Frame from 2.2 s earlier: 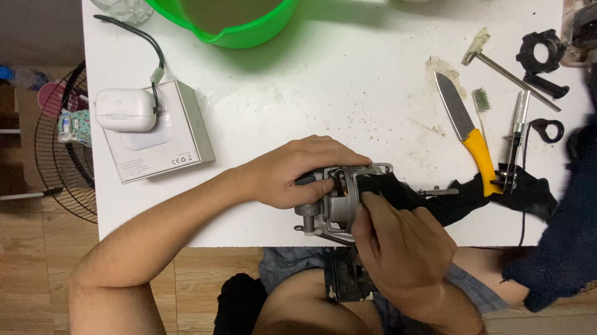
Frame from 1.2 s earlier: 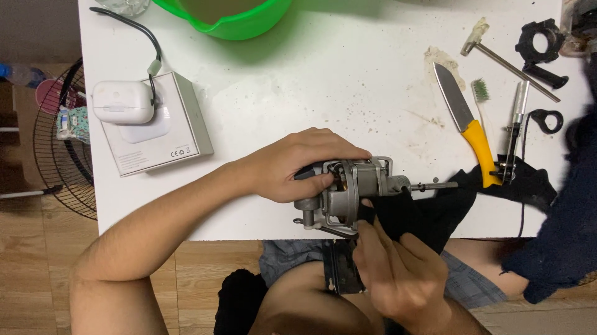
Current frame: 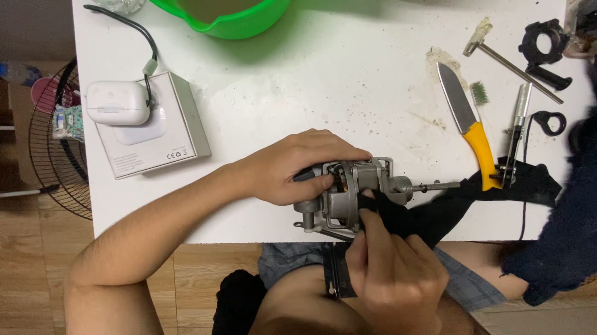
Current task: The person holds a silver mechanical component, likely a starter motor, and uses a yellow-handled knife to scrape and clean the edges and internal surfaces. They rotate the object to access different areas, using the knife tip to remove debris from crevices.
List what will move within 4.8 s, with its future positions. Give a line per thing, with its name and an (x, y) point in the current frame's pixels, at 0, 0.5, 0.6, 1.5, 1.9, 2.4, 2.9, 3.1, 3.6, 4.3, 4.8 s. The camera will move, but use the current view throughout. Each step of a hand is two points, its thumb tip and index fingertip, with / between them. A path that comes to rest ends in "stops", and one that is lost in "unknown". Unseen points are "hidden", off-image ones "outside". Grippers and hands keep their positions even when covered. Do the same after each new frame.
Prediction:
black cloth: (440, 210) (436, 206) (436, 207) (432, 216) (432, 214) (431, 211) (431, 209) (432, 210) (432, 214) stops
right hand: (361, 233)/(366, 210) (343, 224)/(367, 181) (348, 233)/(363, 198) (350, 274)/(372, 239) (354, 255)/(378, 227) (353, 223)/(377, 194) (350, 221)/(378, 193) (352, 226)/(378, 201) (360, 237)/(380, 214) (368, 262)/(386, 241) (366, 261)/(369, 250)

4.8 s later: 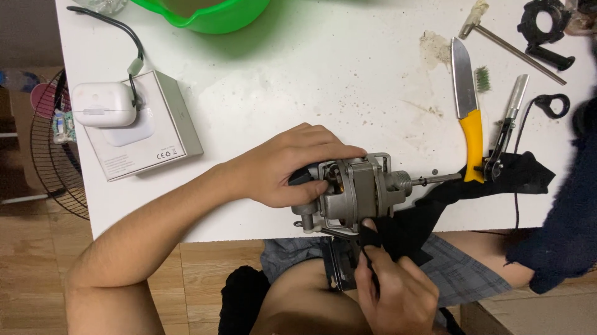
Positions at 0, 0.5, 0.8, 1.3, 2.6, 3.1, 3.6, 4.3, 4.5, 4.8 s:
black cloth: (429, 207) (442, 207) (438, 202) (431, 205) (442, 197) stops
right hand: (364, 255)/(367, 244) (343, 218)/(363, 198) (343, 212)/(358, 188) (343, 232)/(359, 223) (364, 248)/(372, 211) (347, 237)/(367, 197) (346, 220)/(368, 175) (350, 216)/(375, 176) (350, 219)/(374, 180) (354, 230)/(373, 188)

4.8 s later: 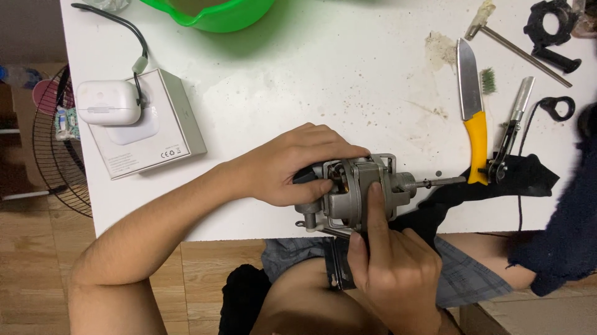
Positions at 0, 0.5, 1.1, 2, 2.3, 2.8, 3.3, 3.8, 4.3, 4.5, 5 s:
right hand: (357, 230)/(376, 188) (369, 243)/(379, 202) (372, 256)/(376, 216) (380, 270)/(378, 230) (409, 276)/(390, 245) (414, 245)/(420, 236) (375, 244)/(392, 230) (383, 253)/(379, 236) (379, 248)/(382, 231) (383, 234)/(378, 236) (382, 258)/(379, 234)

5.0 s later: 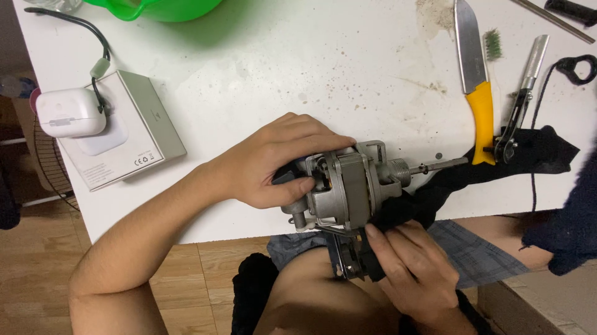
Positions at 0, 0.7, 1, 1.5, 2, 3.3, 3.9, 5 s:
silver electric motor: (346, 187) (346, 187) (346, 188) (347, 187) (346, 187) (358, 177) stops
black cloth: (440, 186) (441, 188) (440, 189) (442, 188) (441, 187) (485, 164) stops
yellow-handled knife: (478, 85) (478, 85) (478, 85) (478, 85) (478, 85) (487, 82) (483, 76) (467, 244)
right hand: (375, 254)/(372, 228) (379, 262)/(372, 228) (378, 261)/(374, 228) (372, 258)/(373, 227) (383, 253)/(397, 232) (467, 110)/(510, 106) (428, 108)/(484, 110) (520, 240)/(506, 228)

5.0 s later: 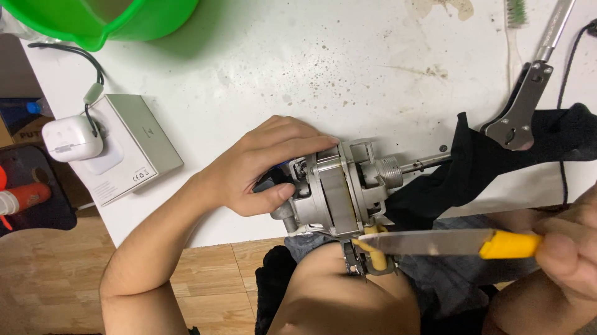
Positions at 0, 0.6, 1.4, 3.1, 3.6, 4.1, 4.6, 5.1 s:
yellow-handled knife: (480, 244) (475, 242) (471, 247) (491, 233) (493, 225) (498, 224) (488, 226) (465, 218)
right hand: (549, 237)/(535, 222) (545, 228)/(553, 248) (538, 239)/(530, 245) (569, 210)/(555, 216) (556, 194)/(550, 189) outside/(571, 222) (593, 211)/(564, 210) (571, 233)/(533, 190)

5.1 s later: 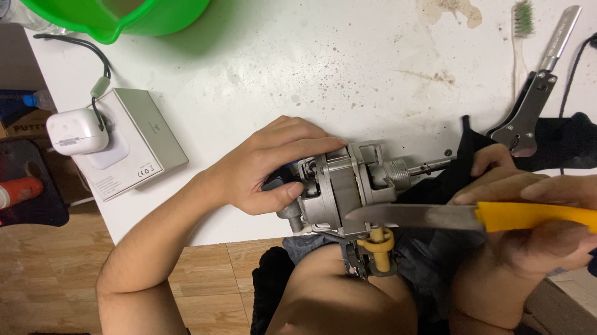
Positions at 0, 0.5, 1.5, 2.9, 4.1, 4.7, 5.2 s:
yellow-handled knife: (476, 217) (485, 223) (497, 231) (396, 238) (400, 235) (379, 225) (470, 267)
left hand: (299, 187)/(339, 146) (301, 203)/(337, 164) (315, 247)/(359, 224) (319, 223)/(319, 227) (319, 234)/(334, 224) (322, 223)/(331, 223) (318, 222)/(327, 220)
right hand: (572, 235)/(534, 194) (583, 230)/(531, 211) (528, 241)/(542, 223) (404, 273)/(397, 221) (411, 233)/(410, 224) (387, 223)/(389, 215) (469, 251)/(463, 256)

